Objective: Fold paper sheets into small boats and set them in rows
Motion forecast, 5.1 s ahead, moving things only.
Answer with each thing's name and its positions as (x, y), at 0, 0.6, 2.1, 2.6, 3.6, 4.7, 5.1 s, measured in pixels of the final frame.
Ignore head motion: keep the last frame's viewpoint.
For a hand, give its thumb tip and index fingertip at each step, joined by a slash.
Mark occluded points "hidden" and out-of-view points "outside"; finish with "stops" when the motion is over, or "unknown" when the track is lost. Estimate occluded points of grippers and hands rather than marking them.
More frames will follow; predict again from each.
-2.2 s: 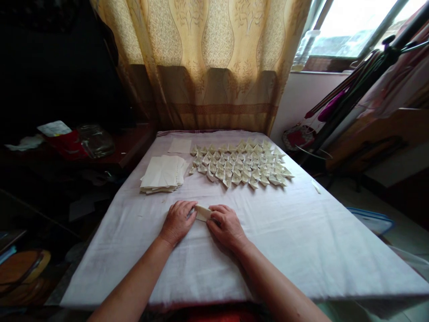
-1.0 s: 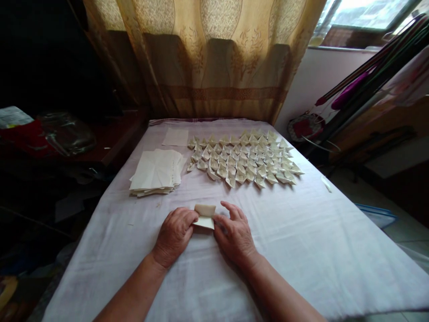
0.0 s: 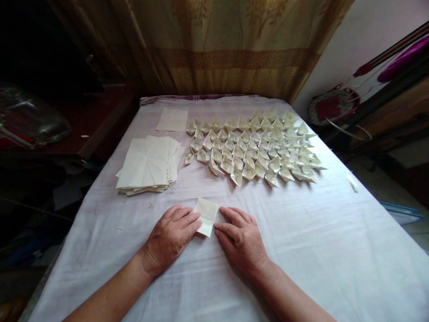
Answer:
cream paper sheet: (206, 216) (204, 214) (205, 212) (205, 212) (206, 209) (197, 215) (196, 215)
left hand: (195, 229)/(203, 224) (200, 230)/(202, 224) (197, 220)/(196, 219) (197, 220)/(195, 217) (200, 221)/(203, 220) (189, 241)/(203, 231) (191, 241)/(202, 232)
right hand: (219, 228)/(213, 226) (212, 225)/(209, 227) (212, 221)/(211, 224) (208, 220)/(210, 223) (214, 222)/(210, 220) (205, 221)/(206, 225) (203, 215)/(204, 218)

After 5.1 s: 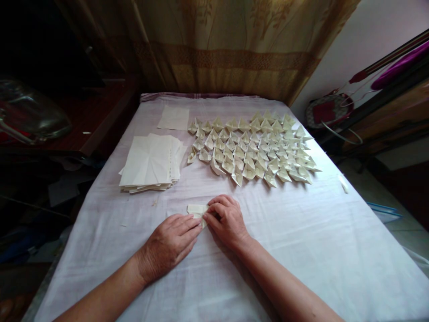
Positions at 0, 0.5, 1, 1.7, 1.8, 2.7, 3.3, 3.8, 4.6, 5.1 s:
cream paper sheet: (199, 213) (199, 212) (202, 215) (199, 213) (200, 213) (199, 212) (203, 214) (205, 212) (208, 214) (208, 216)
left hand: (195, 237)/(205, 229) (194, 239)/(204, 231) (192, 240)/(202, 233) (192, 240)/(202, 232) (191, 240)/(202, 233) (192, 239)/(204, 231) (198, 238)/(204, 233) (201, 225)/(205, 227) (201, 219)/(204, 217) (199, 220)/(205, 218)
right hand: (205, 213)/(207, 216) (206, 214)/(207, 217) (211, 227)/(208, 226) (206, 217)/(210, 220) (206, 217)/(209, 220) (207, 216)/(207, 215) (218, 212)/(218, 213) (223, 219)/(212, 209) (216, 216)/(211, 215) (216, 217)/(212, 215)

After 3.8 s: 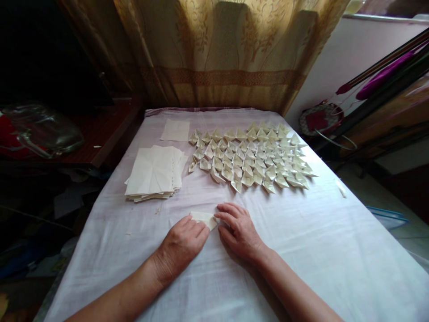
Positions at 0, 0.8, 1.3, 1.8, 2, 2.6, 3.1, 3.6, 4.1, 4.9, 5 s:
cream paper sheet: (206, 220) (210, 222) (210, 224) (216, 210) (215, 210) (214, 215) (220, 216) (222, 215) (221, 215) (218, 214) (217, 213)
left hand: (203, 233)/(207, 235) (204, 227)/(206, 225) (201, 228)/(207, 226) (209, 209)/(216, 205) (210, 213)/(214, 210) (211, 206)/(218, 203) (215, 225)/(218, 218) (216, 223)/(219, 215) (218, 223)/(219, 214) (211, 219)/(211, 220) (210, 217)/(208, 219)
right hand: (224, 226)/(214, 217) (217, 224)/(213, 223) (217, 225)/(214, 223) (228, 219)/(222, 214) (222, 221)/(218, 219) (225, 210)/(218, 204) (229, 223)/(224, 217) (236, 222)/(225, 216) (238, 222)/(225, 216) (228, 212)/(229, 218) (227, 212)/(230, 217)

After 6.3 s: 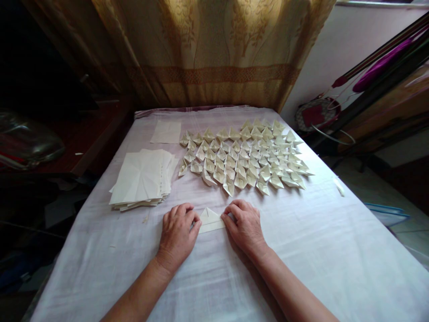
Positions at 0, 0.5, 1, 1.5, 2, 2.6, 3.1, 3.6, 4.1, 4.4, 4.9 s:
cream paper sheet: (210, 220) (215, 222) (212, 211) (200, 223) stops
left hand: (197, 221)/(198, 223) (210, 221)/(214, 216) (211, 210)/(208, 209) (191, 229)/(195, 231) (190, 230)/(189, 233) (189, 225)/(187, 229) (189, 225)/(187, 226) (190, 224)/(190, 224) (185, 225)/(186, 227) (186, 226)/(189, 220) (191, 227)/(193, 222)
right hand: (225, 213)/(225, 216) (224, 213)/(225, 214) (217, 216)/(212, 221) (209, 226)/(206, 228) (213, 224)/(213, 227) (213, 217)/(217, 224) (213, 218)/(216, 221) (198, 222)/(203, 223) (214, 217)/(215, 220) (216, 217)/(216, 219) (211, 223)/(210, 219)

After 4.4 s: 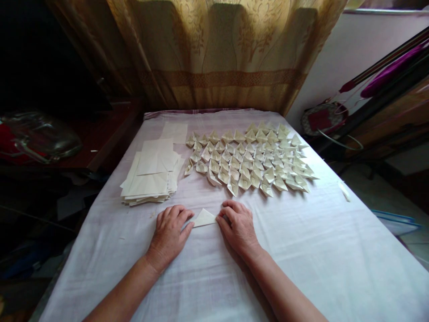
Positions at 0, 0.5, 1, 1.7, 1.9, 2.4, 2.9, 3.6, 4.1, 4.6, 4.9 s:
cream paper sheet: (204, 218) (204, 218) (205, 219) (208, 221) (202, 232) (201, 237) (205, 239) (206, 243) (205, 245) (206, 241) (207, 238)
left hand: (190, 223)/(193, 217) (195, 225)/(197, 220) (207, 223)/(208, 215) (210, 223)/(215, 222) (210, 228)/(213, 224) (212, 227)/(213, 223) (216, 229)/(214, 226) (206, 230)/(213, 231) (211, 225)/(211, 232) (212, 221)/(208, 227) (212, 224)/(212, 230)
right hand: (220, 216)/(219, 218) (214, 221)/(214, 218) (216, 220)/(213, 219) (217, 224)/(212, 217) (217, 226)/(212, 225) (219, 226)/(213, 230) (220, 228)/(217, 231) (214, 223)/(216, 231) (215, 226)/(216, 234) (216, 225)/(213, 230) (213, 224)/(216, 229)

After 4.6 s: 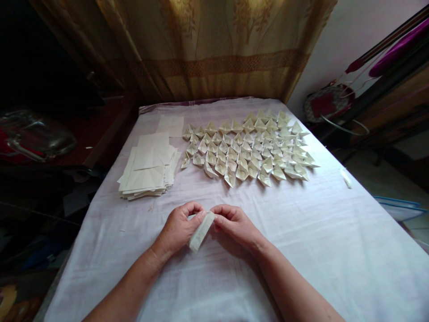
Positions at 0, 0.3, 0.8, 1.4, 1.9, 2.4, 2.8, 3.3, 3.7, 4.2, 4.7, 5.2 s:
cream paper sheet: (202, 231) (203, 229) (200, 232) (204, 217) (206, 215) (206, 210) (205, 208) stops
left hand: (207, 212)/(205, 217) (208, 215)/(208, 220) (209, 216)/(208, 221) (205, 219)/(207, 209) (207, 215)/(206, 199) (195, 208)/(199, 215) (196, 213)/(192, 213) (191, 209)/(189, 210) (190, 211)/(192, 212) (193, 215)/(196, 214) (193, 211)/(194, 214) (193, 211)/(191, 216)
right hand: (211, 215)/(209, 220) (209, 215)/(212, 219) (211, 215)/(213, 217) (211, 217)/(209, 221) (215, 216)/(215, 220) (220, 208)/(221, 213) stops

